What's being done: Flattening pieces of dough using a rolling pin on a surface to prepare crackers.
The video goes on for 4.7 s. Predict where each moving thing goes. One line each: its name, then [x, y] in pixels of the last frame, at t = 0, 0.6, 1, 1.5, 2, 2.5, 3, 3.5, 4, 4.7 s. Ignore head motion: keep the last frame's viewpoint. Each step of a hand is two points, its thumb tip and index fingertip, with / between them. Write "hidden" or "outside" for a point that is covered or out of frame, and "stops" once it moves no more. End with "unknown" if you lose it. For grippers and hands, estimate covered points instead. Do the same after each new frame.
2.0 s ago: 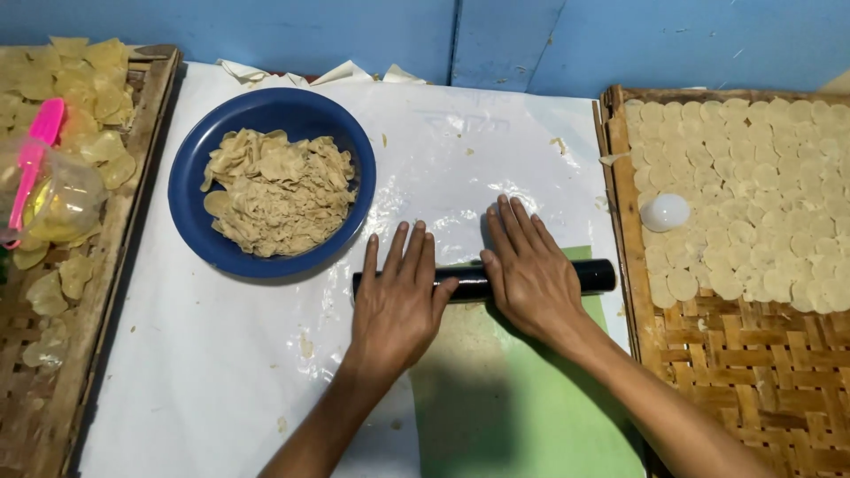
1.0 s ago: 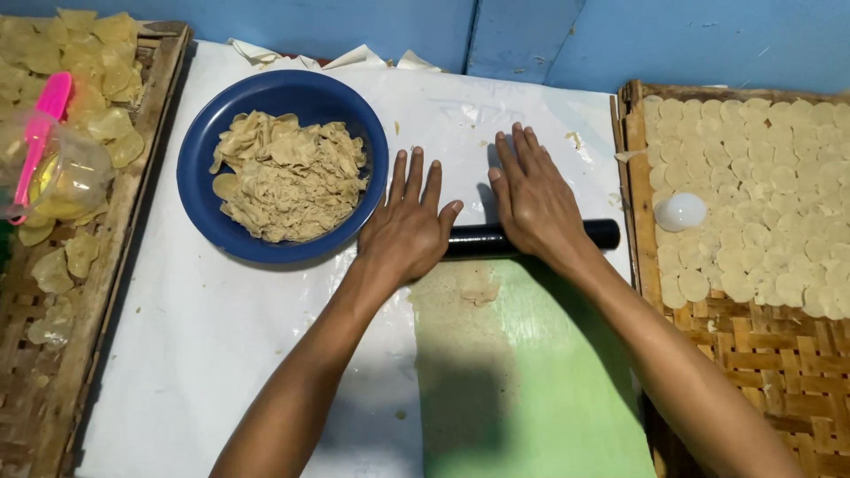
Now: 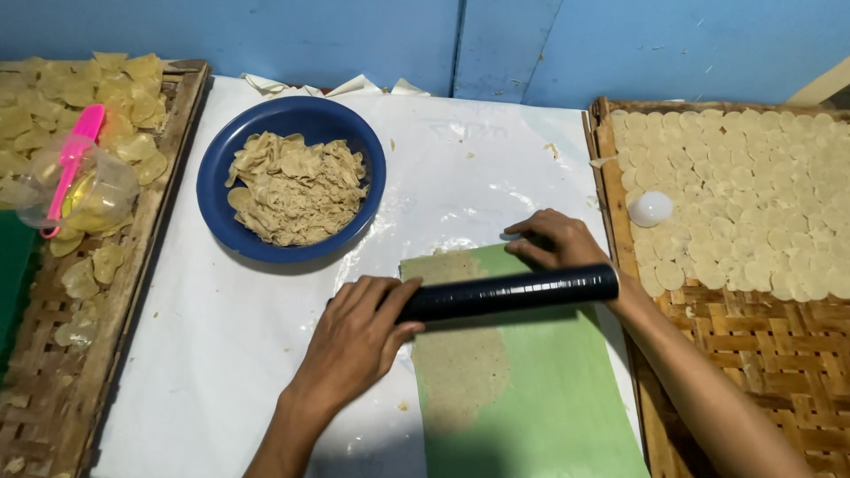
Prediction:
black rolling pin: [474, 297] [480, 298] [478, 289] [478, 283] [479, 265] [482, 244] [475, 222] [429, 197] [316, 310] [337, 303]
left hand: [418, 321]/[414, 275] [446, 309]/[428, 261] [451, 284]/[426, 240] [445, 262]/[427, 225] [443, 228]/[429, 193] [454, 193]/[428, 161] [441, 239]/[437, 205] [395, 255]/[380, 241] [296, 356]/[335, 345] [312, 351]/[347, 347]
right hand: [514, 241]/[513, 232] [482, 280]/[486, 233] [479, 267]/[478, 223] [475, 246]/[477, 205] [476, 205]/[488, 170] [484, 170]/[494, 149] [506, 121]/[497, 130] [476, 241]/[482, 238] [434, 235]/[443, 241] [461, 213]/[460, 215]

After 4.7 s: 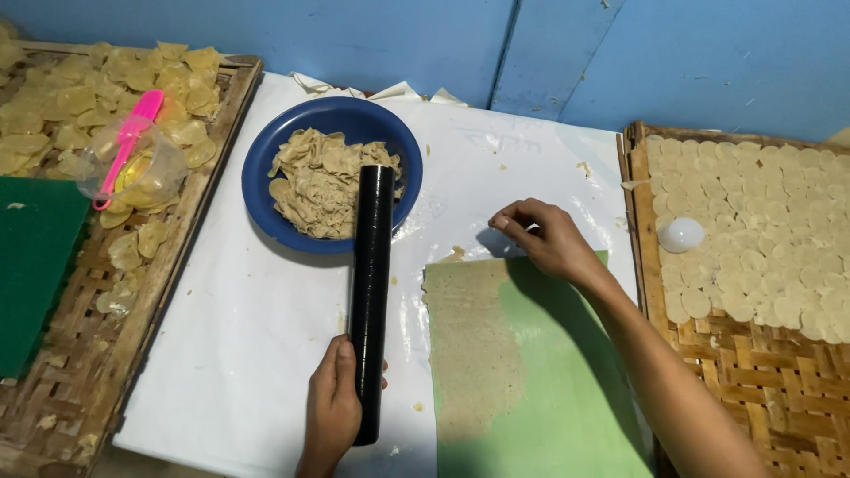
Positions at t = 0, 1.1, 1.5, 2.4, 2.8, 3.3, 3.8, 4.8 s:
black rolling pin: [369, 303] [385, 300] [388, 300] [465, 279] [503, 279] [498, 268] [502, 249] [510, 313]
left hand: [343, 346]/[375, 346] [354, 342]/[384, 342] [359, 341]/[389, 341] [423, 323]/[410, 278] [466, 296]/[474, 259] [483, 262]/[458, 227] [479, 221]/[462, 196] [481, 354]/[476, 312]
right hand: [497, 225]/[495, 227] [523, 284]/[512, 271] [502, 292]/[505, 279] [535, 324]/[518, 290] [533, 279]/[535, 244] [521, 245]/[525, 215] [522, 207]/[525, 180] [547, 339]/[553, 294]

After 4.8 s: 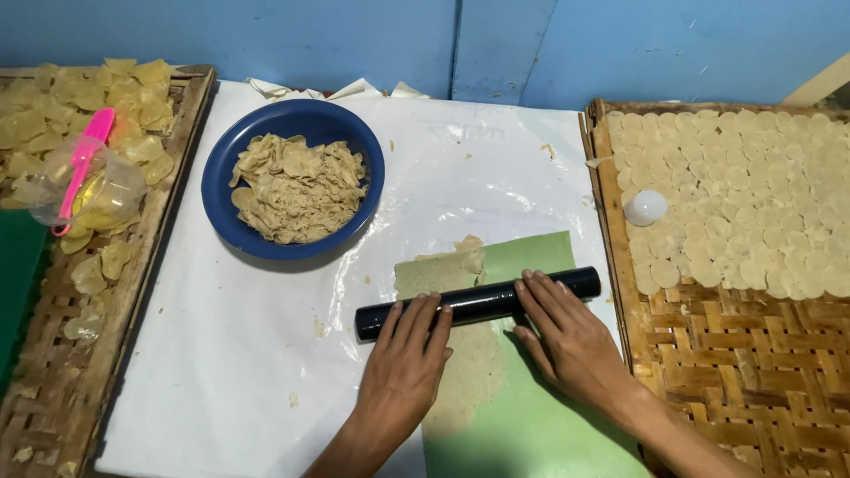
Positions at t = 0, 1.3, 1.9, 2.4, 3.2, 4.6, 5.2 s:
black rolling pin: [478, 303] [485, 324] [468, 264] [469, 282] [473, 282] [466, 274] [484, 334]
left hand: [452, 346]/[443, 305] [457, 343]/[454, 308] [446, 283]/[439, 248] [463, 320]/[438, 264] [463, 314]/[437, 261] [438, 290]/[426, 248] [455, 370]/[438, 325]
right hand: [516, 326]/[520, 281] [498, 279]/[484, 268] [489, 245]/[487, 226] [487, 285]/[491, 237] [494, 295]/[503, 241] [488, 285]/[488, 233] [524, 359]/[527, 329]

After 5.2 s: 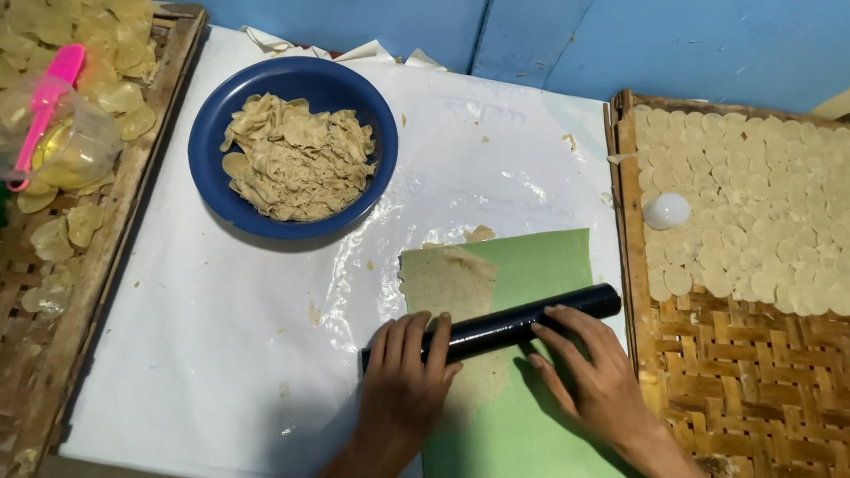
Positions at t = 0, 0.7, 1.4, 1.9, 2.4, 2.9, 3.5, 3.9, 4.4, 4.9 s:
black rolling pin: [493, 332] [466, 252] [439, 202] [433, 190] [446, 197] [485, 288] [482, 233] [475, 216] [460, 209] [461, 206]
small beige dough scrap: [479, 234] [479, 234] [479, 234] [476, 217] [491, 257] hidden hidden hidden hidden hidden
left hand: [460, 367]/[447, 320] [440, 252]/[408, 213] [419, 232]/[392, 204] [415, 219]/[383, 198] [420, 236]/[395, 204] [444, 309]/[442, 266] [446, 210]/[431, 179] [419, 232]/[420, 206] [410, 211]/[402, 197] [411, 208]/[401, 195]
right hand: [531, 359]/[537, 329] [465, 237]/[463, 200] [512, 188]/[512, 182] [491, 222]/[491, 216] [499, 275]/[494, 266] [515, 306]/[512, 267] [492, 192]/[493, 159] [490, 154]/[496, 131] [465, 249]/[470, 253] [449, 245]/[448, 244]

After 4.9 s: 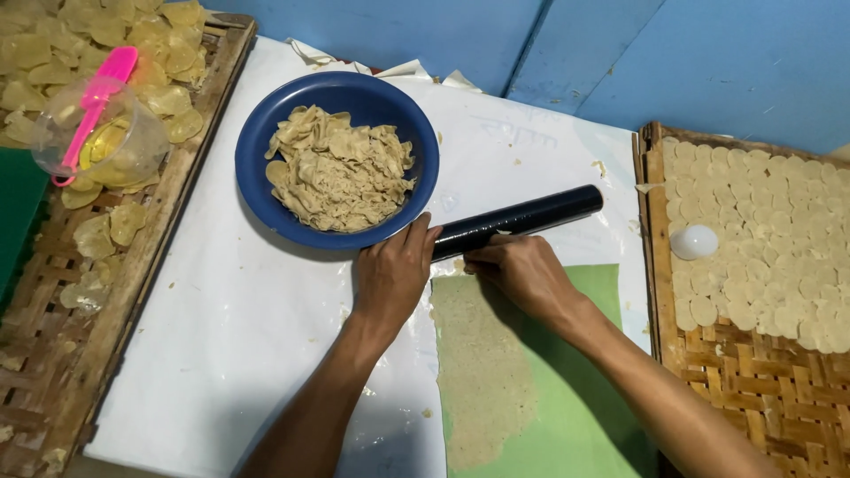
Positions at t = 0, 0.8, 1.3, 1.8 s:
right hand: [472, 269]/[471, 267] [463, 278]/[458, 275] [530, 286]/[528, 284] [539, 307]/[528, 293]

